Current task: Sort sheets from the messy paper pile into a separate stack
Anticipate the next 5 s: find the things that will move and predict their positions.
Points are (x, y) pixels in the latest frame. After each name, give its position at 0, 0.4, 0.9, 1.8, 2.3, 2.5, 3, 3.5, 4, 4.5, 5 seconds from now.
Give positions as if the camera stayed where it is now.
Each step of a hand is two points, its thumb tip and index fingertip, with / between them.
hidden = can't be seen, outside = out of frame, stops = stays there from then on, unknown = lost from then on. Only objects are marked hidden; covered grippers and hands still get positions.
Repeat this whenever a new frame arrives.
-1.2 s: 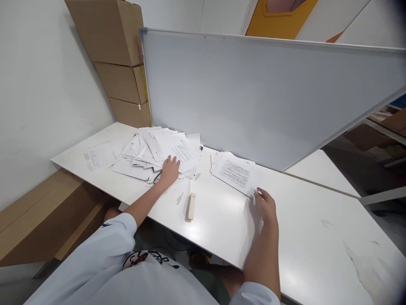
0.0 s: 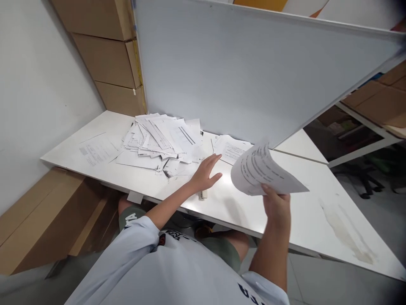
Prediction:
sheet with sparse text lines: (263, 172) (279, 218) (282, 217) (270, 224) (231, 230) (230, 225) (233, 222) (232, 217) (233, 217) (241, 217) (237, 152)
left hand: (222, 176)/(222, 156) (251, 199)/(252, 189) (246, 197)/(249, 192) (239, 207)/(240, 198) (202, 209)/(202, 197) (202, 206)/(202, 192) (202, 200)/(202, 187) (219, 183)/(221, 178) (214, 187)/(220, 184) (217, 186)/(221, 184) (205, 184)/(209, 179)
right hand: (260, 184)/(266, 175) (289, 225)/(292, 226) (301, 233)/(306, 235) (288, 237)/(291, 240) (250, 228)/(249, 227) (250, 227)/(249, 226) (253, 225)/(252, 223) (253, 219)/(251, 220) (257, 217)/(254, 220) (266, 215)/(264, 217) (259, 153)/(258, 155)

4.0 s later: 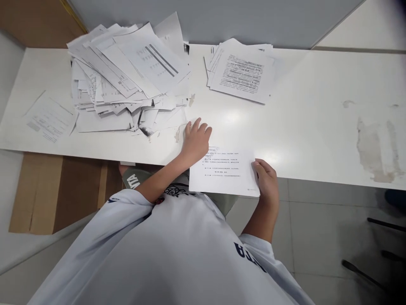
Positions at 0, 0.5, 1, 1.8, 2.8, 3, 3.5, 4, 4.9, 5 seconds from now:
sheet with sparse text lines: (224, 170) (233, 171) (235, 77) (236, 68) stops
sheet with dark-striped table: (154, 61) (154, 61) (154, 61) (147, 74) (211, 105) (233, 105) (279, 149) (279, 155) (214, 186) (214, 184)
left hand: (203, 138)/(210, 132) (205, 137)/(212, 133) (187, 140)/(193, 132) (162, 108)/(162, 94) (208, 133)/(217, 122) (213, 125)/(212, 98) (230, 143)/(229, 138) (232, 143)/(235, 142) (192, 149)/(198, 139) (193, 147)/(199, 138)
right hand: (253, 164)/(250, 165) (265, 161)/(262, 161) (272, 69)/(271, 72) (243, 92)/(245, 89) (221, 113)/(223, 110) (237, 121)/(240, 115) (281, 152)/(290, 147) (278, 155)/(278, 148) (235, 186)/(233, 179) (236, 187)/(234, 179)

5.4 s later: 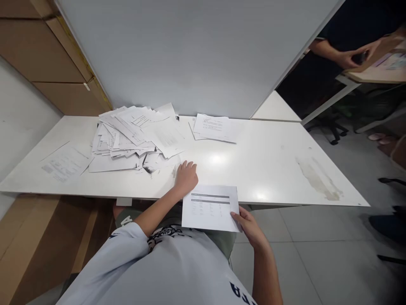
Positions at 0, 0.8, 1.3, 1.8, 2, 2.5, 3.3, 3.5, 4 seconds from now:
sheet with dark-striped table: (211, 208) (228, 187) (217, 129) stops
faintly printed form sheet: (167, 136) (167, 136) (167, 136) (167, 136) (167, 136) (171, 138) (232, 165) (236, 174) (243, 182)
left hand: (192, 173)/(197, 166) (188, 172)/(191, 166) (191, 194)/(193, 178) (193, 195)/(192, 176) (182, 178)/(182, 162) (168, 153)/(172, 154) (205, 164)/(195, 142) (216, 165)/(205, 146) (213, 175)/(213, 168)
right hand: (231, 211)/(226, 206) (248, 190)/(245, 187) (229, 134)/(230, 131) (222, 143)/(226, 138) (225, 147)/(228, 143) (227, 161)/(224, 160) (240, 170)/(238, 166) (249, 180)/(249, 175) (250, 186)/(256, 183)

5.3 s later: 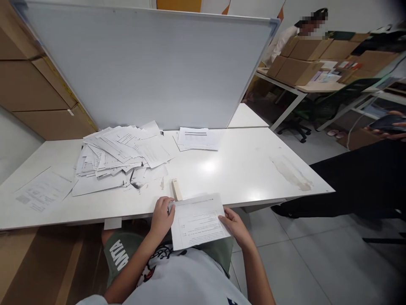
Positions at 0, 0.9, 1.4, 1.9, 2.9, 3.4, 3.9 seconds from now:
faintly printed form sheet: (199, 221) (204, 212) (203, 208) (202, 202) (200, 140) (195, 135) (197, 138)
left hand: (172, 205)/(175, 201) (172, 201)/(173, 194) (184, 181)/(189, 178) (183, 186)/(193, 184) (183, 182)/(185, 180) (182, 177)/(184, 177) (155, 163)/(152, 153)
right hand: (218, 215)/(215, 209) (223, 211)/(221, 205) (222, 207)/(221, 202) (222, 205)/(220, 201) (215, 141)/(216, 141) (207, 150)/(208, 146) (220, 154)/(223, 148)

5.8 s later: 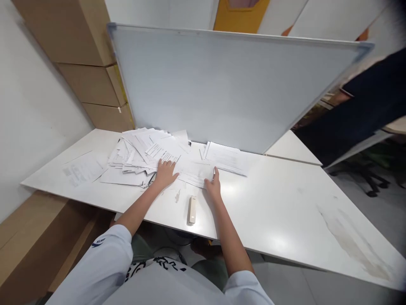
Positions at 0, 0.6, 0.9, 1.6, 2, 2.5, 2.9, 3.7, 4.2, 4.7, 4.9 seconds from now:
sheets with bold heading and text: (195, 172) (204, 173) (199, 173) (208, 173) (218, 186) (220, 191) (219, 184) (240, 232) (217, 266) (221, 255) (221, 254)
left hand: (178, 173)/(176, 163) (175, 176)/(174, 176) (185, 171)/(187, 172) (194, 169)/(187, 157) (198, 174)/(197, 170) (196, 176)/(196, 169) (198, 173)/(197, 167) (197, 195)/(202, 195) (201, 199)/(207, 200) (205, 197)/(211, 197) (204, 196)/(211, 197)
right hand: (207, 179)/(215, 167) (220, 181)/(228, 169) (213, 180)/(220, 170) (218, 181)/(217, 178) (229, 192)/(230, 189) (232, 193)/(232, 189) (232, 190)/(231, 186) (253, 239)/(250, 235) (239, 267)/(233, 258) (243, 259)/(237, 251) (244, 260)/(238, 253)

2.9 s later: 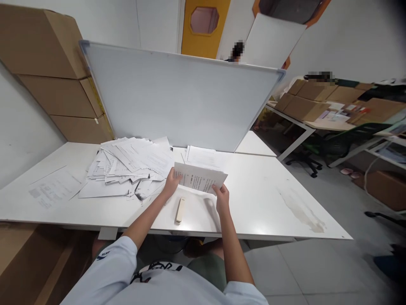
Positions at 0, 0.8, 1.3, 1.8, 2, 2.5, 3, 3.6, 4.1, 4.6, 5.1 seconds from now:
sheets with bold heading and text: (200, 179) (220, 213) (206, 248) (209, 239) (208, 238) (208, 233) (207, 231) (234, 203) (206, 161) (204, 158) (204, 158)
left hand: (182, 175)/(181, 170) (184, 194)/(188, 194) (188, 199)/(194, 198) (191, 196)/(197, 196) (191, 196)/(196, 196) (189, 196)/(196, 197) (191, 198)/(198, 201) (189, 200)/(198, 201) (180, 196)/(185, 192) (178, 195)/(182, 188) (167, 171)/(162, 163)
right hand: (213, 185)/(212, 182) (235, 224)/(232, 222) (227, 251)/(222, 246) (230, 244)/(224, 240) (231, 245)/(226, 241) (228, 240)/(225, 238) (228, 241)/(226, 239) (258, 215)/(257, 211) (223, 166)/(225, 167) (237, 184)/(238, 182) (230, 191)/(227, 188)

